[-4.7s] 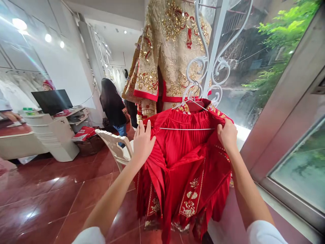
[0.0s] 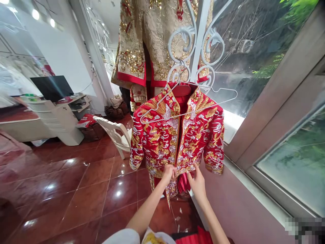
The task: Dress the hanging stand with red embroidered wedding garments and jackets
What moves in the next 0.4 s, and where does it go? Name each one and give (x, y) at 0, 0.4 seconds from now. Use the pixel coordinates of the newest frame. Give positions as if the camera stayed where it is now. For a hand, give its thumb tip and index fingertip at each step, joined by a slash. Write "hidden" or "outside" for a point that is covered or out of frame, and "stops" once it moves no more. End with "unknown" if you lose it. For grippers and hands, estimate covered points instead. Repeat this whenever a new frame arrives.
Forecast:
left hand: (178, 166)/(176, 171) (164, 175)/(165, 177)
right hand: (188, 170)/(194, 162) (202, 154)/(202, 150)

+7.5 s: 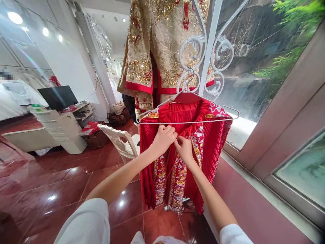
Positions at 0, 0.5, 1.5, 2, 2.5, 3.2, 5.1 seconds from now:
red pleated skirt with embroidered panels: (180, 152) (178, 155) (175, 153) (176, 155) (180, 157) (176, 162) hidden
white wire hanger: (187, 108) (187, 108) hidden hidden (286, 119) (231, 127) (231, 127)
left hand: (173, 135)/(173, 137) (160, 138)/(159, 137) (168, 126)/(152, 118) (163, 119)/(153, 107) (148, 117)/(153, 110) (144, 114)/(150, 112) unknown
right hand: (175, 140)/(174, 144) (180, 156)/(182, 163) unknown

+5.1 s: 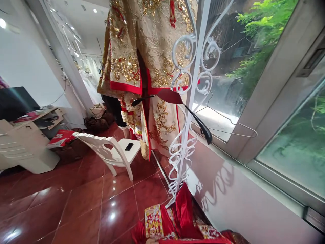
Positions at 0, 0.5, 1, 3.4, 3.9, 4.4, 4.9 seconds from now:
red pleated skirt with embroidered panels: hidden (176, 196) (174, 175) (178, 171) (197, 173) (200, 175) (176, 166)
dark red and black hanger: (171, 97) (171, 97) (171, 97) (182, 97) (192, 96) (185, 96) (176, 96)

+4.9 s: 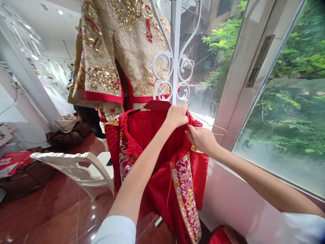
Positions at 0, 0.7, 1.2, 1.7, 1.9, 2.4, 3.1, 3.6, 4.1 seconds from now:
red pleated skirt with embroidered panels: (165, 173) (163, 172) (167, 172) (153, 180) (158, 178) (161, 168) (162, 168) (157, 171) (164, 167)
left hand: (184, 115)/(185, 111) (126, 127)/(115, 125) (103, 102)/(108, 106) (124, 92)/(121, 104) (126, 124)/(120, 136) (90, 125)/(101, 116) (155, 111)/(156, 106) (171, 104)/(171, 104) (173, 104)/(174, 107)
right hand: (189, 130)/(190, 132) (164, 109)/(171, 113) (160, 110)/(162, 109) (157, 110)/(161, 111) (159, 110)/(160, 109) (158, 110)/(162, 110) (166, 107)/(167, 105) (183, 119)/(182, 118) (193, 104)/(194, 108)

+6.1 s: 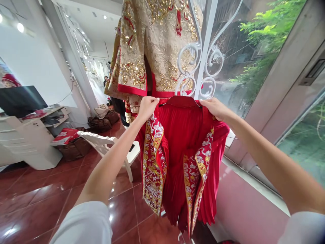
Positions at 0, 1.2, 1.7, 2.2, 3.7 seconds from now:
red pleated skirt with embroidered panels: (180, 163) (172, 163) (167, 169) (173, 162) (173, 152)
left hand: (158, 99)/(157, 105) (153, 139)/(151, 137) (119, 112)/(118, 116) (157, 141)/(149, 128) (178, 177)/(178, 171)
right hand: (198, 101)/(206, 110) (165, 124)/(163, 130) (165, 126)/(168, 125) (178, 146)/(179, 145) (187, 154)/(188, 153)

